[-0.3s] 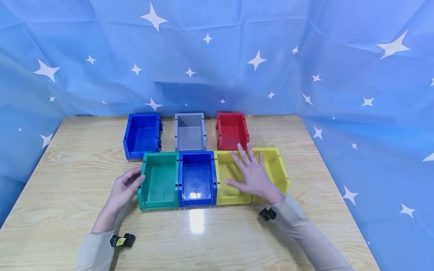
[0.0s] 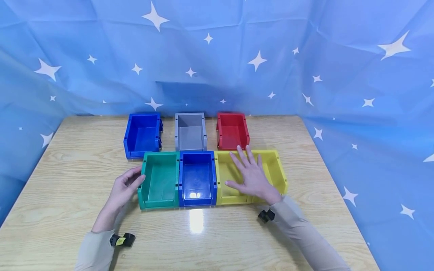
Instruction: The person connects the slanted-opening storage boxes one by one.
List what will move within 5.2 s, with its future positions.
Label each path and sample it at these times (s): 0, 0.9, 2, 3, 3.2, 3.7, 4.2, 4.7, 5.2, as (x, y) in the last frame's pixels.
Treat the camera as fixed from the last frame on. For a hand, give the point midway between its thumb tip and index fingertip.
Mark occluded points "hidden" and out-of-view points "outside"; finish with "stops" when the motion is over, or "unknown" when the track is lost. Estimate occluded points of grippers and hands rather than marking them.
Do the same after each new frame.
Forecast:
green storage box: (160, 181) (153, 182) (138, 183) (123, 184) (120, 184) stops
blue storage box: (198, 179) (198, 179) (177, 182) (163, 181) (159, 181) stops
yellow storage box: (234, 178) (234, 178) (214, 180) (200, 179) (197, 179) stops
yellow storage box: (268, 175) (263, 175) (249, 177) (235, 178) (233, 177) stops
red storage box: (233, 132) (233, 132) (233, 132) (233, 132) (233, 132) (233, 132) (235, 133) (253, 135) (271, 141)
left hand: (149, 173) (142, 172) (126, 174) (109, 174) (107, 174) stops
right hand: (233, 167) (230, 165) (259, 138) (254, 126) (252, 126) (251, 127) (254, 126) (271, 127) (290, 133)

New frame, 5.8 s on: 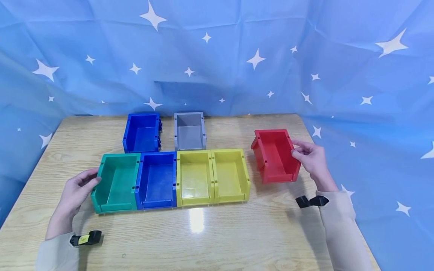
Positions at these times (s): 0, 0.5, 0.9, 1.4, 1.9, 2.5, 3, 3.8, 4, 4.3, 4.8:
red storage box: (277, 156) (271, 164) (269, 166) (269, 167) (269, 168) (269, 168) (270, 167) (270, 170) (269, 171) stops
right hand: (298, 146) (293, 153) (291, 155) (290, 157) (289, 156) (256, 151) (239, 156) (235, 162) stops

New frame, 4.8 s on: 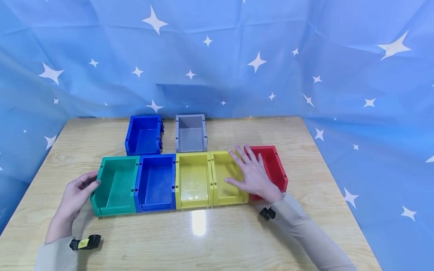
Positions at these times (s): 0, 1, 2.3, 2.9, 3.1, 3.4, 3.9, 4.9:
gray storage box: (191, 133) (191, 133) (191, 133) (191, 133) (191, 133) (191, 133) (191, 133) (221, 123)
right hand: (233, 165) (232, 166) (239, 127) (217, 121) (213, 123) (209, 126) (208, 127) (239, 114)

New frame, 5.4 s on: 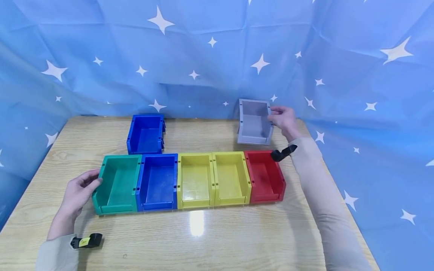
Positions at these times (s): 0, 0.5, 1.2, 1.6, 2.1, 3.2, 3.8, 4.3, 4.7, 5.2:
green storage box: (118, 184) (112, 184) (104, 182) stops
blue storage box: (158, 182) (151, 182) (142, 181) stops
yellow storage box: (196, 181) (190, 181) (181, 180) stops
yellow storage box: (231, 179) (226, 179) (217, 179) stops
red storage box: (265, 177) (260, 177) (252, 178) stops
gray storage box: (256, 122) (277, 135) (297, 157) (296, 166) (292, 168) (292, 170) (292, 170) (290, 171) (289, 173) (288, 175)
left hand: (105, 174) (101, 173) (94, 173) stops
right hand: (274, 114) (298, 125) (319, 147) (316, 156) (313, 158) (273, 150) (260, 157) (255, 162) stops

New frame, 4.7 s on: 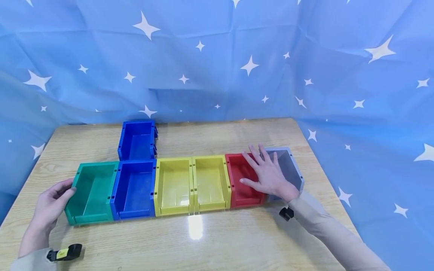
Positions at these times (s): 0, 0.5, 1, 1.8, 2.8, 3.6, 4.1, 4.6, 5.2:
right hand: (248, 166) (247, 167) (246, 169) (250, 142) (204, 119) (168, 126) (158, 128) (156, 130) (156, 132)

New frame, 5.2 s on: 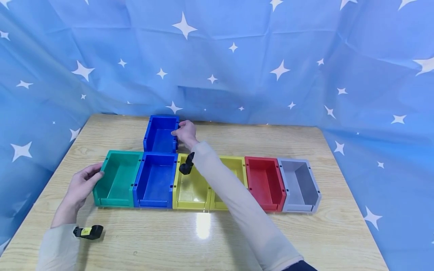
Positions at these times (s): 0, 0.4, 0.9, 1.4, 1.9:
blue storage box: (162, 135) (163, 135) (173, 129) (193, 125) hidden
right hand: (181, 128) (182, 128) (192, 119) (213, 114) unknown

